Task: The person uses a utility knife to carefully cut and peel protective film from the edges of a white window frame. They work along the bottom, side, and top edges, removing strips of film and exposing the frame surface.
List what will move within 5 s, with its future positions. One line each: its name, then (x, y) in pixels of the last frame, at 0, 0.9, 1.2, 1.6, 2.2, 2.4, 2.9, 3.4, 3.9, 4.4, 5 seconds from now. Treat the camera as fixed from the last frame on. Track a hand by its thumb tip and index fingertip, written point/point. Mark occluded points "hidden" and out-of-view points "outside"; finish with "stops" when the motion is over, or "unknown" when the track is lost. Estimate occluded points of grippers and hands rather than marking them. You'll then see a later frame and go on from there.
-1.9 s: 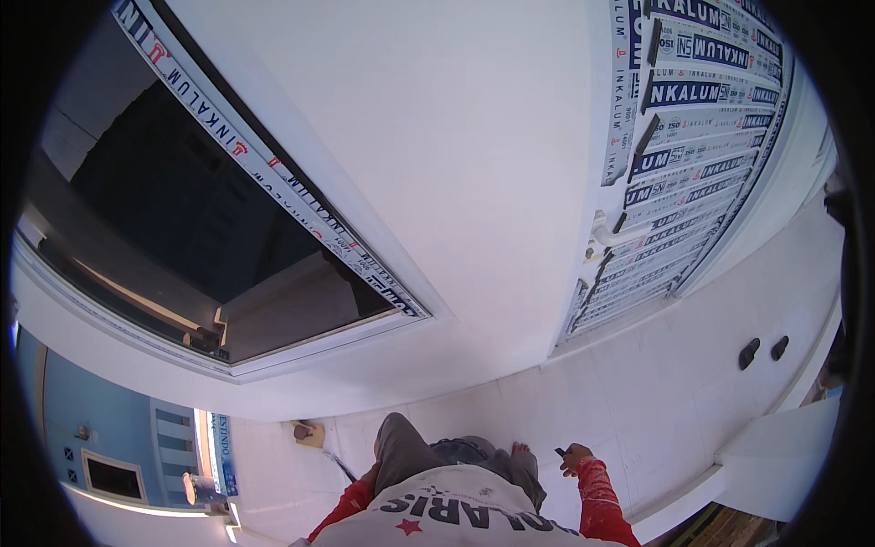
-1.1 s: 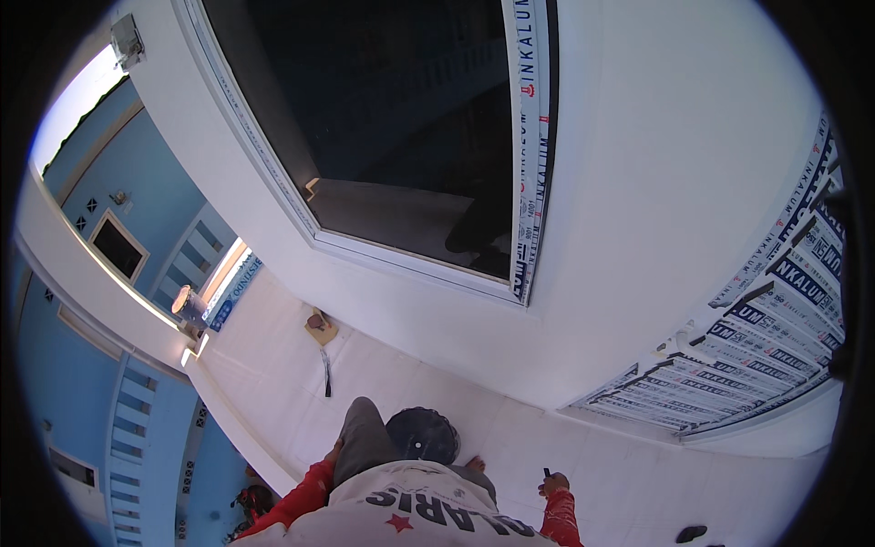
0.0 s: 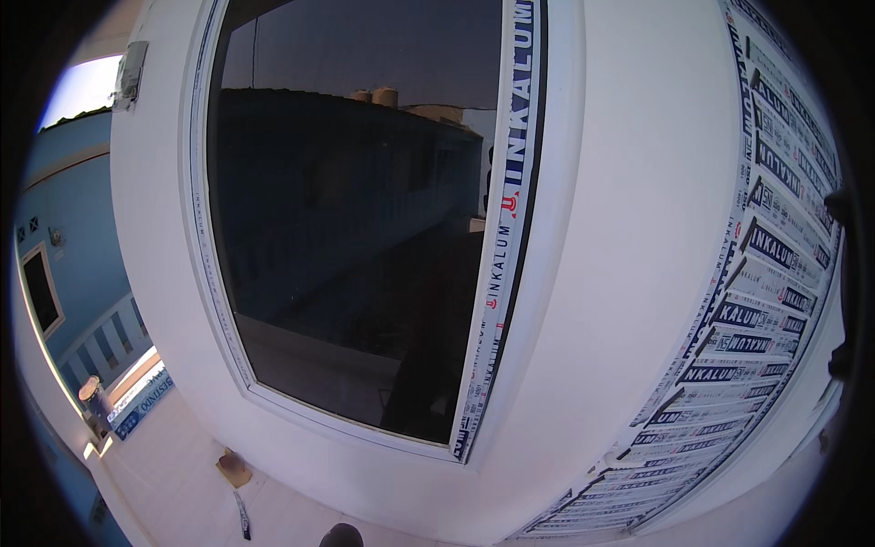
small black knife blade: hidden hidden (640, 173) hidden hidden hidden hidden hidden outside stops
left hand: outside (238, 479)/(236, 440) (220, 503)/(218, 464) (230, 482)/(234, 448) (251, 475)/(256, 444) (258, 474)/(263, 443) (257, 480)/(261, 451) (259, 479)/(263, 452) (260, 479)/(265, 453) (256, 486)/(261, 462) (251, 490)/(256, 468)
right hand: outside (455, 538)/(449, 514) (653, 190)/(646, 206) unknown

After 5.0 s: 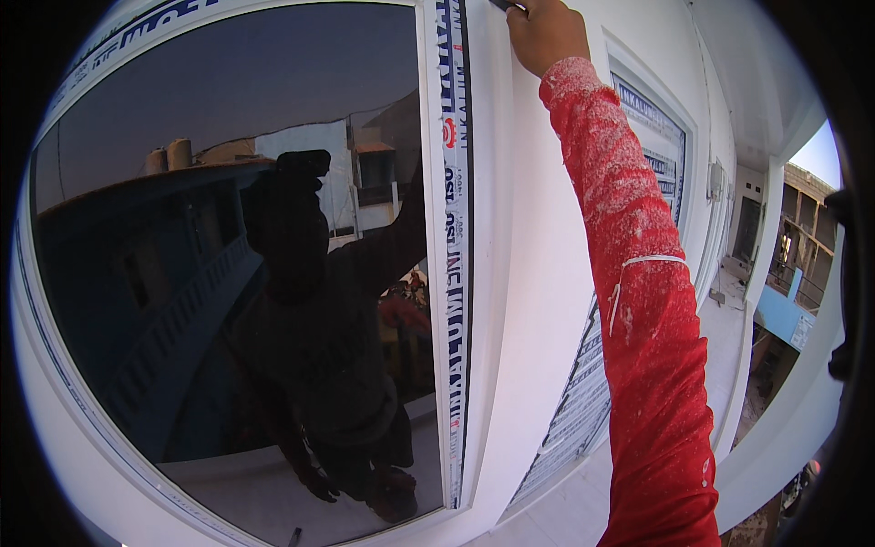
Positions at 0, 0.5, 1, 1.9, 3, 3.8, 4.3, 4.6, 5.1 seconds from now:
small black knife blade: (503, 4) (504, 15) (507, 33) (507, 68) (509, 107) (510, 119) (515, 107) (510, 102) (509, 117)
right hand: (515, 8)/(503, 3) (519, 19)/(507, 13) (524, 41)/(510, 30) (521, 76)/(515, 60) (521, 118)/(517, 100) (522, 133)/(518, 113) (528, 123)/(525, 104) (522, 114)/(520, 94) (523, 130)/(517, 112)

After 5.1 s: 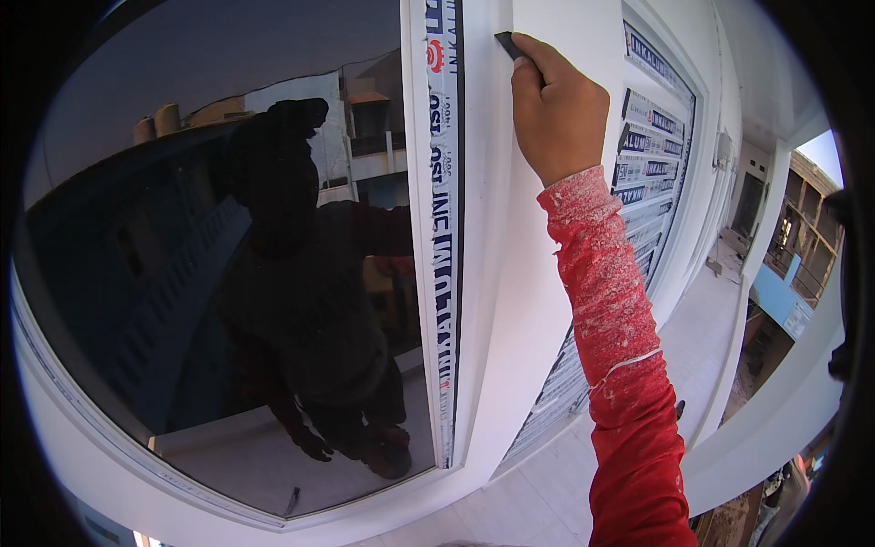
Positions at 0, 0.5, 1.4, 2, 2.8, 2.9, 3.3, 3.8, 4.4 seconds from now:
small black knife blade: (509, 45) (507, 56) (510, 91) (508, 116) (507, 151) (508, 154) (505, 179) (504, 211) (502, 241)
right hand: (524, 59)/(517, 41) (519, 74)/(519, 53) (521, 110)/(520, 87) (519, 138)/(520, 113) (518, 173)/(520, 147) (518, 177)/(520, 150) (517, 202)/(517, 175) (516, 236)/(515, 209) (512, 265)/(512, 237)

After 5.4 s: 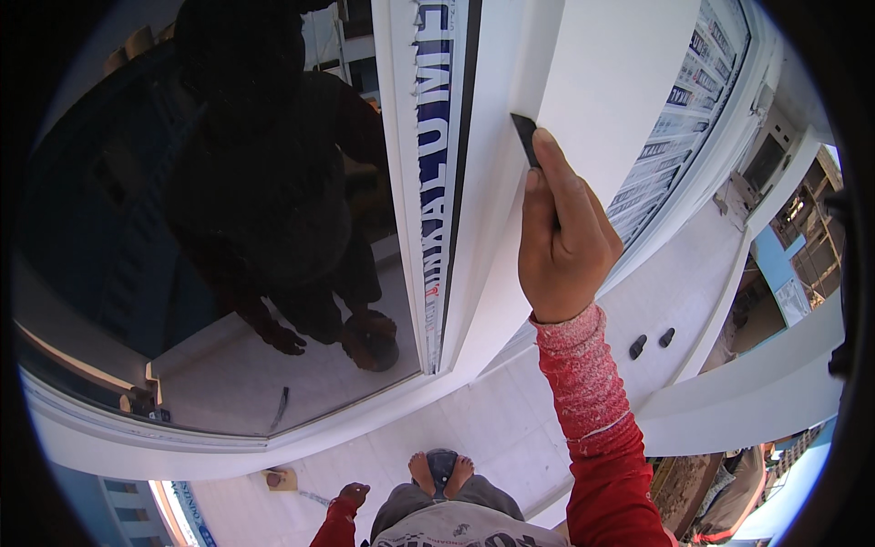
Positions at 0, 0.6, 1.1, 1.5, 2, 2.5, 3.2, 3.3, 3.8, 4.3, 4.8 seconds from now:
small black knife blade: (526, 137) (520, 164) (513, 191) (508, 209) (499, 232) (494, 253) (486, 272) (485, 271) (482, 282) stops
left hand: (372, 486)/(367, 486) (374, 489)/(370, 491) (380, 493)/(375, 494) (390, 493)/(385, 494) (401, 495)/(395, 498) (414, 494)/(407, 495) (419, 465)/(412, 457) (403, 436)/(392, 422) (378, 410)/(365, 399) (370, 405)/(362, 396) (372, 398)/(362, 391)
right hand: (538, 175)/(542, 132) (530, 201)/(535, 161) (520, 225)/(526, 189) (514, 241)/(521, 207) (504, 258)/(512, 229) (496, 281)/(506, 251) (492, 292)/(496, 271) (489, 294)/(497, 271) (487, 301)/(490, 284) (483, 303)/(483, 289) (487, 295)/(487, 278)

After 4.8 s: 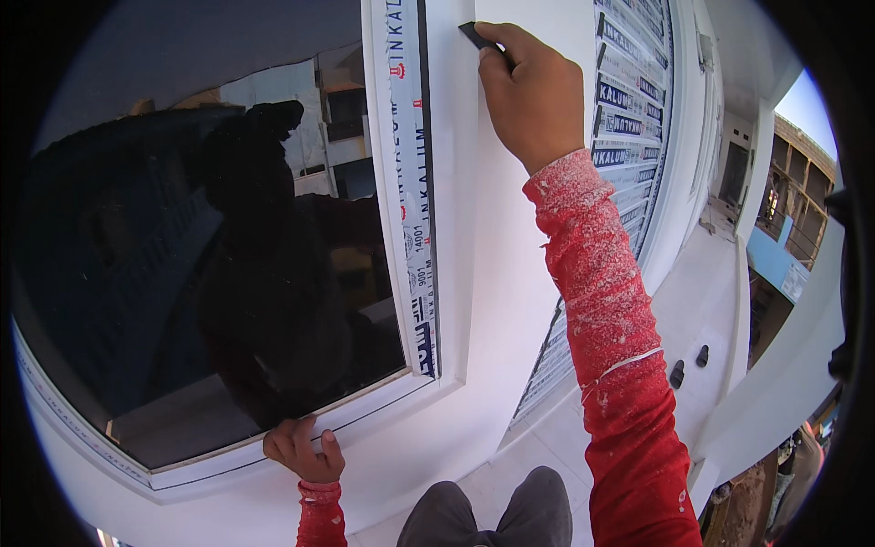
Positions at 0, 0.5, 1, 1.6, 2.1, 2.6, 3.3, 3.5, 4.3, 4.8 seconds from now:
small black knife blade: (474, 36) (477, 58) (476, 59) (475, 38) (475, 43) (474, 61) (475, 95) (476, 110) (475, 161) (475, 191)
right hand: (490, 50)/(483, 34) (492, 73)/(486, 51) (487, 76)/(487, 57) (491, 54)/(487, 40) (485, 57)/(483, 44) (481, 80)/(484, 66) (487, 116)/(486, 100) (487, 131)/(486, 115) (486, 183)/(485, 163) (487, 216)/(486, 193)

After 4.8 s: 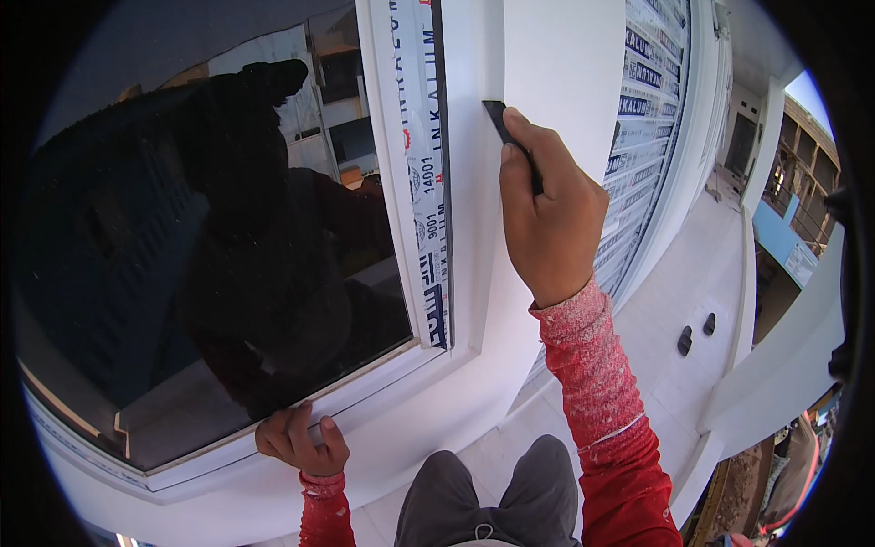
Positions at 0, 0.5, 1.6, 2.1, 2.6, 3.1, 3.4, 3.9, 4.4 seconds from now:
small black knife blade: (498, 119) (496, 161) (490, 250) (485, 279) (482, 293) (489, 305) stops
left hand: (323, 419)/(304, 407) (323, 418)/(304, 407) (324, 419)/(300, 406) (322, 420)/(295, 406) (320, 420)/(291, 406) (322, 421)/(290, 406) stops
right hand: (514, 150)/(511, 122) (511, 191)/(508, 162) (500, 275)/(498, 250) (496, 308)/(497, 274) (491, 324)/(492, 290) stops

